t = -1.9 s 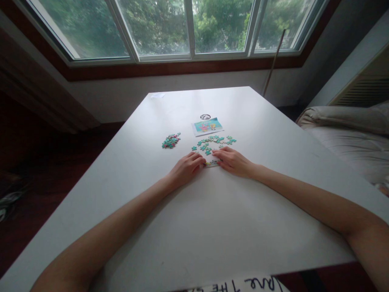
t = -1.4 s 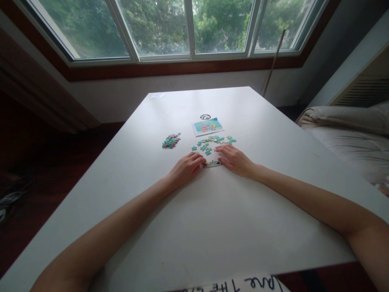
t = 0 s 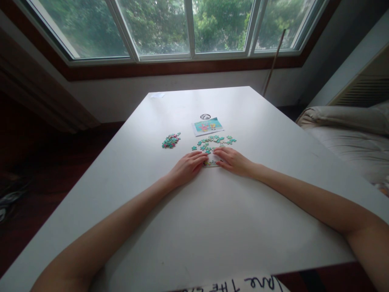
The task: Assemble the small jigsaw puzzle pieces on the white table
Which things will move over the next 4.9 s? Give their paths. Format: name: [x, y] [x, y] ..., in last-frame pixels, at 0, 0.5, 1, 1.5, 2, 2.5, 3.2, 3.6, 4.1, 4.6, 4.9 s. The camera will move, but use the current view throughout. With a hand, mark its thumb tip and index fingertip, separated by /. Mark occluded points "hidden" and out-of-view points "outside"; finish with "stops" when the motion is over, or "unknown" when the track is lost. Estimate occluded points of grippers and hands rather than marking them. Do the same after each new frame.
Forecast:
right hand: [217, 163]/[212, 156] [218, 157]/[215, 152] [217, 159]/[212, 152] [216, 161]/[212, 153] [216, 162]/[213, 154] [216, 161]/[213, 154] [216, 161]/[212, 153] [216, 161]/[211, 154] [216, 162]/[211, 154] [219, 154]/[216, 147] [219, 152]/[219, 146]

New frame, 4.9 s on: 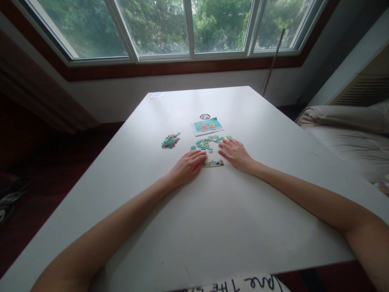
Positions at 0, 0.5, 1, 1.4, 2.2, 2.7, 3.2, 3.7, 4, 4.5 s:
right hand: [219, 152]/[219, 146] [219, 153]/[218, 147] [219, 153]/[218, 150] [219, 154]/[218, 149] [219, 154]/[219, 144] [220, 153]/[222, 141] [221, 152]/[222, 143] [229, 146]/[225, 146] [228, 147]/[225, 149] [225, 150]/[222, 148]

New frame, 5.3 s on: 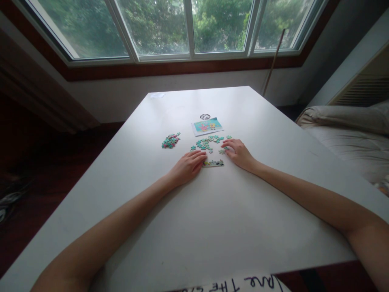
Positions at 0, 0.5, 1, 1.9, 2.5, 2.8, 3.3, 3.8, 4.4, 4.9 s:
assembled jigsaw strip: [213, 164] [213, 164] [213, 164] [213, 164] [215, 163] [216, 163] [219, 172] [217, 173] stops
left hand: [202, 163]/[209, 159] [202, 164]/[209, 159] [202, 164]/[209, 159] [202, 163]/[209, 159] [205, 169]/[215, 167] [209, 175]/[217, 172] [213, 184]/[220, 183] [209, 173]/[211, 173] [208, 172]/[207, 176] [207, 172]/[206, 176]
right hand: [227, 150]/[222, 149] [226, 153]/[221, 152] [227, 151]/[223, 150] [225, 153]/[222, 153] [222, 156]/[220, 159] [222, 157]/[217, 155] [222, 157]/[216, 154] [228, 145]/[225, 144] [229, 142]/[226, 138] [212, 135]/[212, 134]

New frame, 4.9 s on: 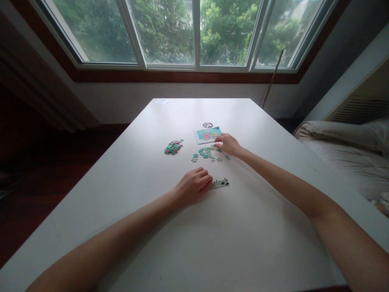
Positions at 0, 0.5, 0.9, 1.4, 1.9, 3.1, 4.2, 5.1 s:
left hand: [212, 182]/[209, 185] [210, 182]/[208, 186] [209, 181]/[211, 182] [204, 173]/[212, 164] [209, 173]/[215, 167] [209, 173]/[216, 173] [196, 163]/[195, 161] [197, 163]/[200, 161]
right hand: [215, 144]/[216, 143] [213, 146]/[210, 145] [214, 144]/[215, 145] [221, 154]/[219, 156] [222, 155]/[220, 155] [224, 155]/[219, 154] [228, 155]/[223, 154] [229, 155]/[223, 154]

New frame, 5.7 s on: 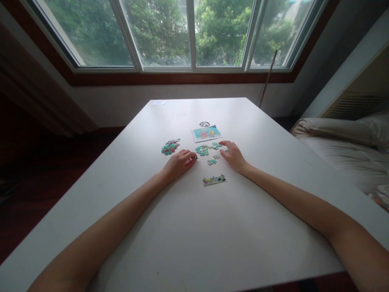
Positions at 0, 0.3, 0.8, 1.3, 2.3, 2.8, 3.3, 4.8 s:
left hand: [193, 160]/[197, 159] [193, 160]/[197, 160] [193, 160]/[197, 159] [194, 161]/[196, 161] [202, 153]/[206, 146] [206, 148]/[208, 143] [210, 157]/[213, 150] [190, 159]/[192, 157]
right hand: [221, 150]/[218, 145] [214, 156]/[213, 152] [217, 153]/[215, 155] [236, 137]/[230, 144] [235, 141]/[232, 144] [235, 142]/[232, 144] [236, 140]/[233, 143] [238, 140]/[235, 142]

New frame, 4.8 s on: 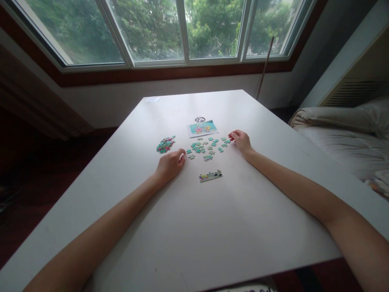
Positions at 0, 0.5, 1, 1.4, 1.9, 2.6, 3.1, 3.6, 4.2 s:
left hand: [183, 157]/[185, 155] [187, 156]/[189, 148] [187, 157]/[191, 150] [179, 155]/[185, 146] [182, 154]/[185, 153] stops

